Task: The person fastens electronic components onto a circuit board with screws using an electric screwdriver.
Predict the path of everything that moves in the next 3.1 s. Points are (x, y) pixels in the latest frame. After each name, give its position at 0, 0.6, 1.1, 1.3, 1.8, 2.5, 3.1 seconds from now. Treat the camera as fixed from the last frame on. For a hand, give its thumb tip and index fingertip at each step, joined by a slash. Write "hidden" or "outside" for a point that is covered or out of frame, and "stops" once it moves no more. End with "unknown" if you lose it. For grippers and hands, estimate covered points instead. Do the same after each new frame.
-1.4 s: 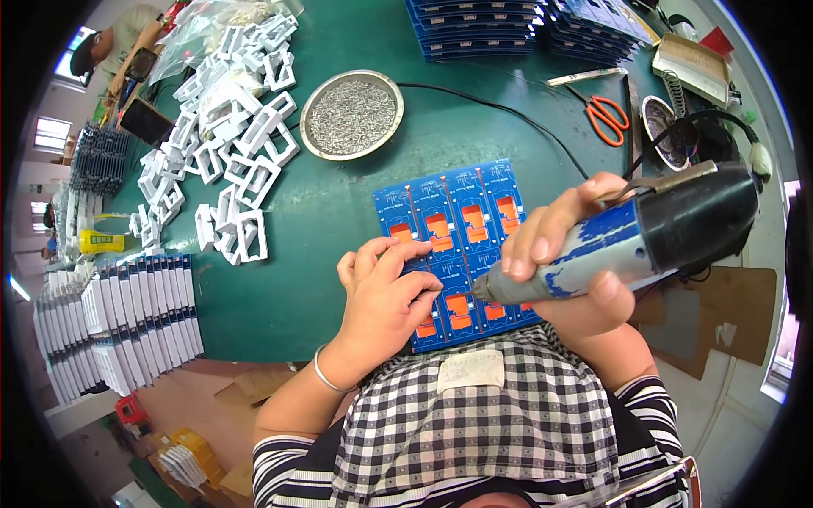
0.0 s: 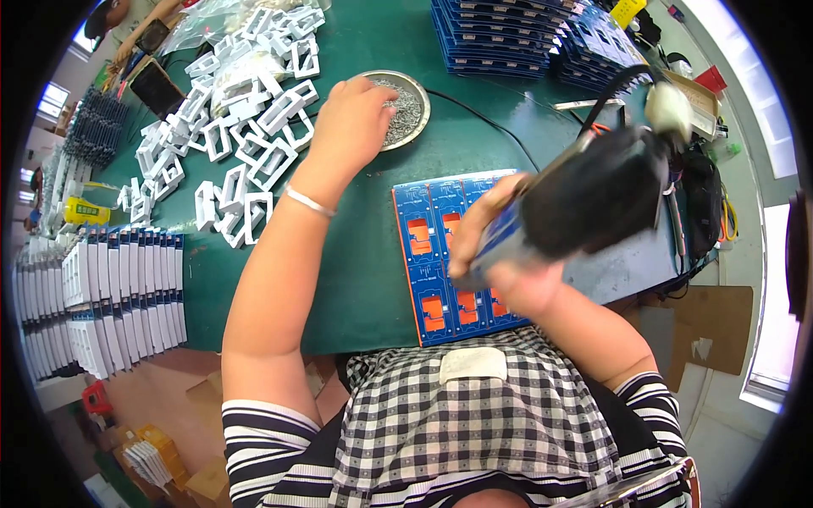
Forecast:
blue and gray electric screwdriver: (559, 213) (638, 230) (634, 234) (631, 229) (631, 235) (623, 236) (619, 248)
left hand: (391, 110)/(394, 99) (401, 110)/(397, 105) (401, 144)/(398, 142) (413, 232)/(410, 224) (382, 136)/(385, 129) (427, 299)/(431, 290) (434, 292)/(436, 281)
right hand: (491, 265)/(485, 198) (650, 247)/(624, 176) (652, 250)/(622, 176) (645, 247)/(613, 175) (649, 256)/(623, 178) (632, 260)/(599, 184) (597, 294)/(585, 189)

